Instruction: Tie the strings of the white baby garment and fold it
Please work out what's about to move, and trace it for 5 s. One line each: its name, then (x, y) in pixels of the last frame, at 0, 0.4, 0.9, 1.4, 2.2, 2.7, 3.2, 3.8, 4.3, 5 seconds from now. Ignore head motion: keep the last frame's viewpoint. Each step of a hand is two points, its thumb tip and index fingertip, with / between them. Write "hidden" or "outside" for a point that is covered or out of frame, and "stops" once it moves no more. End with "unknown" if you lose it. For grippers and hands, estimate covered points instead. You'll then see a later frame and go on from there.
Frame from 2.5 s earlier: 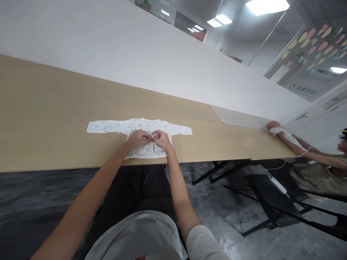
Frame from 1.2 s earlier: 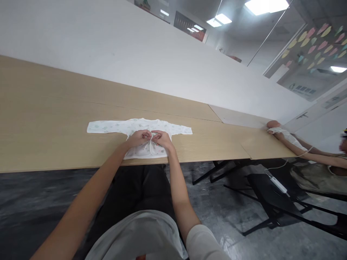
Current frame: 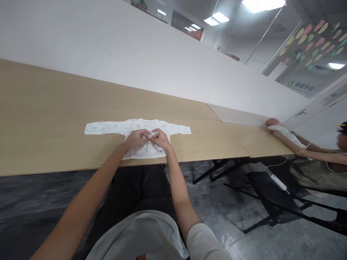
white patterned baby shirt: (147, 139) (147, 139) (149, 138) (149, 138) (147, 139) (147, 139) (147, 110) (149, 135) stops
left hand: (151, 139)/(151, 136) (148, 139)/(149, 137) (147, 138)/(149, 135) (148, 140)/(152, 137) (137, 128)/(139, 123) (120, 127)/(119, 124) (114, 91)/(105, 91) (98, 143)/(102, 142) (85, 137)/(85, 129) (90, 138)/(93, 136)
right hand: (151, 140)/(151, 133) (151, 140)/(151, 136) (149, 148)/(149, 148) (149, 155)/(148, 152) (157, 137)/(156, 135) (174, 129)/(174, 128) (185, 106)/(187, 107) (189, 139)/(186, 138) (190, 140)/(188, 137) (192, 137)/(192, 136)

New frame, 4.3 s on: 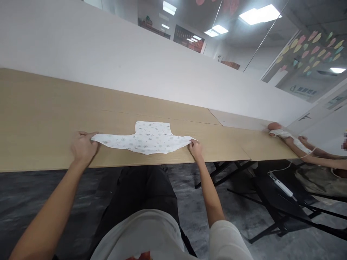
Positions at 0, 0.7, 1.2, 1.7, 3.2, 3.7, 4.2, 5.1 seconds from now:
left hand: (97, 139)/(97, 132) (100, 140)/(103, 138) (104, 139)/(105, 137) (103, 139)/(104, 137) (84, 134)/(89, 132) (88, 134)/(94, 133) (92, 136)/(96, 136) (139, 145)/(141, 140)
right hand: (192, 143)/(189, 140) (193, 140)/(194, 139) (182, 133)/(178, 128) (158, 142)/(151, 137) (97, 148)/(102, 146) (130, 135)/(126, 134) (163, 138)/(164, 139) (163, 144)/(160, 141)

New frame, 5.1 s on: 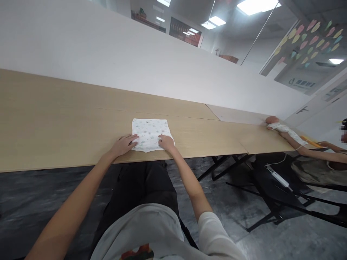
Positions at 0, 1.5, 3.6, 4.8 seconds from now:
left hand: (136, 142)/(139, 137) (134, 127)/(132, 125) unknown
right hand: (161, 141)/(158, 137) (166, 129)/(165, 127) (166, 133)/(165, 133) (170, 132)/(168, 131)

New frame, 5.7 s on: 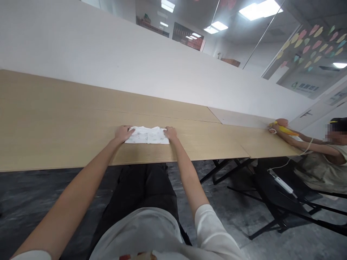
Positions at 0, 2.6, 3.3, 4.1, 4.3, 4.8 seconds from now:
white patterned baby shirt: (147, 135) (148, 142) stops
right hand: (165, 131)/(165, 130) (173, 134)/(173, 134) (159, 126)/(157, 128) (153, 130)/(150, 130) (153, 130)/(149, 128) (153, 131)/(151, 127)

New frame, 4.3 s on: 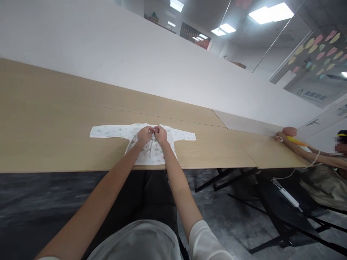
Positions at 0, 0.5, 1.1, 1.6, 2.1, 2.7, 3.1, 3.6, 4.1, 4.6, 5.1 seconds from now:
left hand: (151, 132)/(154, 131) (151, 131)/(153, 129) (151, 130)/(153, 128) (151, 131)/(155, 129) (153, 136)/(153, 136) (151, 137)/(152, 138) (151, 137)/(152, 138) (153, 136)/(153, 137) (152, 137)/(152, 140) (152, 145)/(151, 147) (152, 145)/(151, 148)
right hand: (156, 131)/(152, 129) (156, 132)/(154, 128) (156, 131)/(155, 126) (156, 130)/(154, 126) (158, 129)/(158, 126) (154, 138)/(153, 139) (156, 137)/(155, 139) (156, 137)/(153, 136) (158, 134)/(157, 131) (153, 146)/(154, 147) (154, 147)/(155, 148)

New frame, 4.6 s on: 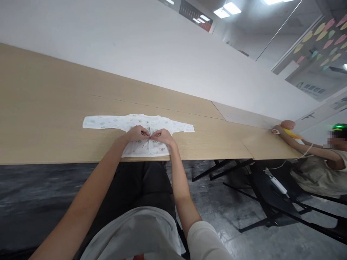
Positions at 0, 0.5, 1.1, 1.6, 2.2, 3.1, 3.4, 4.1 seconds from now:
left hand: (150, 137)/(149, 138) (149, 137)/(149, 140) (151, 136)/(149, 139) (147, 128)/(150, 129) (148, 122)/(150, 121) stops
right hand: (151, 138)/(152, 138) (152, 139)/(152, 139) (151, 139)/(152, 138) (155, 123)/(154, 124) (155, 122)/(152, 119) (154, 122)/(150, 119) stops

